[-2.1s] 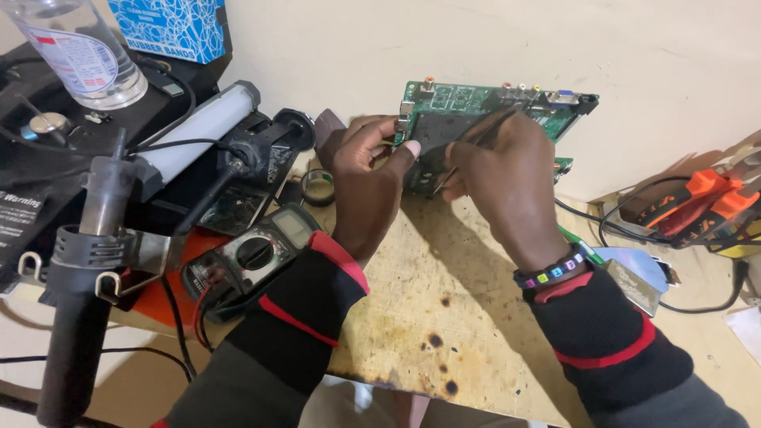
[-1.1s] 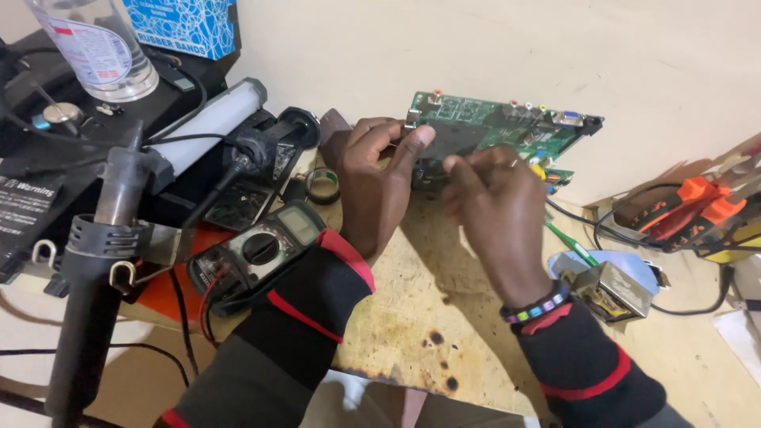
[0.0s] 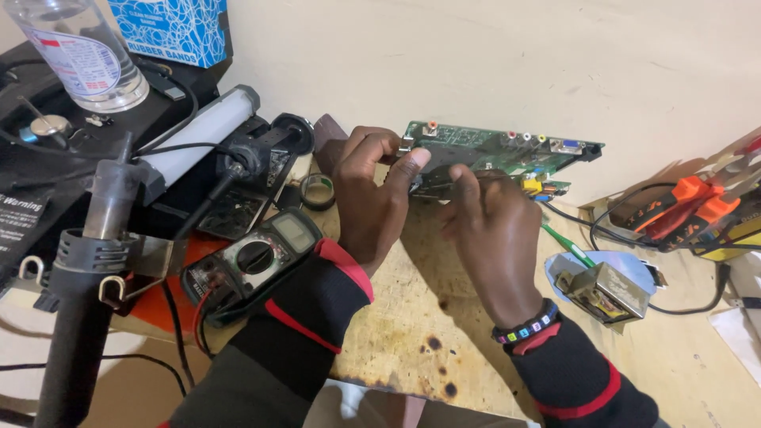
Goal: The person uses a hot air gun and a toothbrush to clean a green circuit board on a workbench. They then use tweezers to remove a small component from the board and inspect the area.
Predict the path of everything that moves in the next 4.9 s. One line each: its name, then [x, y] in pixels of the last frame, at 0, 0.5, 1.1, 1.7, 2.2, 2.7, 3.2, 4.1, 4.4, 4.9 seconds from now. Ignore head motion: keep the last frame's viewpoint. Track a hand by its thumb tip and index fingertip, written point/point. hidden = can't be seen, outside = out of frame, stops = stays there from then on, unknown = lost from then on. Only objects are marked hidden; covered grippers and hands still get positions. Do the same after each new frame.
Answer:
green circuit board: [493, 162] [497, 170] [498, 178] [498, 175] stops
metal tweezers: [476, 181] [484, 186] [481, 192] [489, 195] [473, 201] [459, 209] [480, 200] [481, 198] [476, 194] [477, 193]
left hand: [423, 149]/[407, 159] [424, 162]/[406, 168] [422, 165]/[406, 172] [422, 163]/[407, 169] [427, 157]/[416, 138] [427, 154]/[415, 136] [426, 154]/[415, 146] [425, 156]/[417, 152] stops
right hand: [459, 166]/[449, 211] [463, 175]/[455, 214] [450, 179]/[454, 233] [467, 190]/[461, 208] [450, 202]/[464, 197] [436, 225]/[450, 203] [454, 205]/[480, 195] [450, 183]/[473, 187] [446, 185]/[463, 189] [454, 184]/[462, 207]

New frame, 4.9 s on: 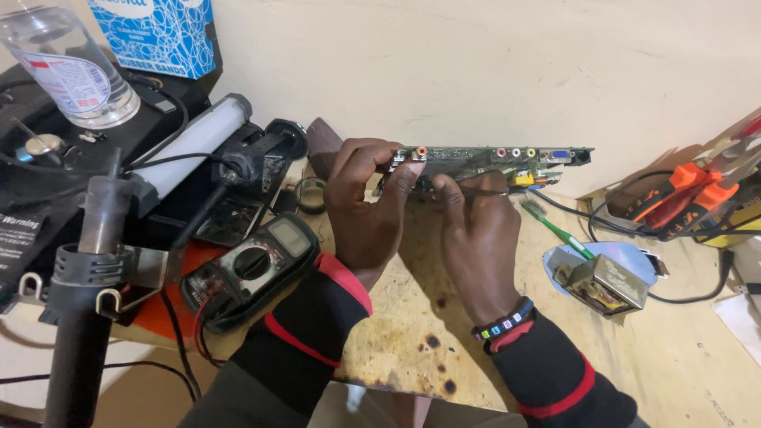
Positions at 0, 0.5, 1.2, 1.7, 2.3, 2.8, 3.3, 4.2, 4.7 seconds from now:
metal tweezers: [468, 190] [461, 187] [468, 186] [446, 203] [448, 193] hidden hidden [462, 212] [461, 196]
left hand: [415, 159]/[408, 156] [415, 160]/[406, 158] [417, 161]/[410, 156] [410, 160]/[404, 158] [413, 164]/[398, 164] [413, 166]/[397, 167] stops
right hand: [445, 182]/[455, 205] [429, 175]/[449, 208] [438, 181]/[433, 227] [434, 205]/[423, 253] [435, 189]/[417, 247] [432, 185]/[422, 236] [448, 184]/[439, 221] [442, 206]/[442, 247] [448, 191]/[451, 233]

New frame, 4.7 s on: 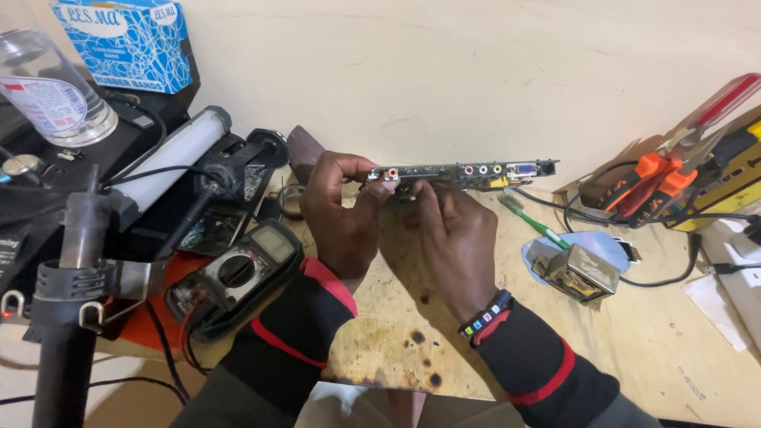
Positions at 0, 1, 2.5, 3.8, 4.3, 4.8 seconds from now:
metal tweezers: [438, 194] [445, 200] [453, 209] [431, 219] [437, 202] [438, 202]
right hand: [424, 189]/[429, 230] [426, 196]/[408, 241] [438, 208]/[430, 202] [422, 216]/[415, 205] [421, 193]/[409, 194] [428, 195]/[416, 191]

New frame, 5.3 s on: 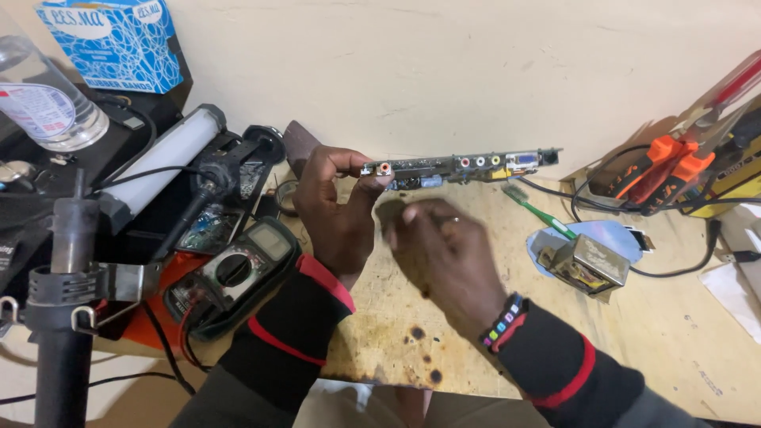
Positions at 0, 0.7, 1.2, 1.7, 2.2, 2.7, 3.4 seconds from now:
green circuit board: [458, 170] [454, 166] [453, 146] [444, 131] [446, 133] [447, 136] [443, 128]
metal tweezers: [428, 219] [467, 208] [444, 222] [468, 194] [463, 183] [441, 173] [548, 155]
left hand: [385, 164]/[368, 167] [382, 159]/[364, 160] [374, 134]/[362, 135] [372, 117]/[369, 120] [374, 123]/[368, 127] [377, 128]/[368, 131] [367, 129]/[364, 124]
right hand: [410, 210]/[401, 205] [444, 216]/[442, 224] [438, 218]/[434, 213] [452, 204]/[449, 200] [448, 186]/[442, 180] [432, 163]/[427, 163] [532, 137]/[523, 152]

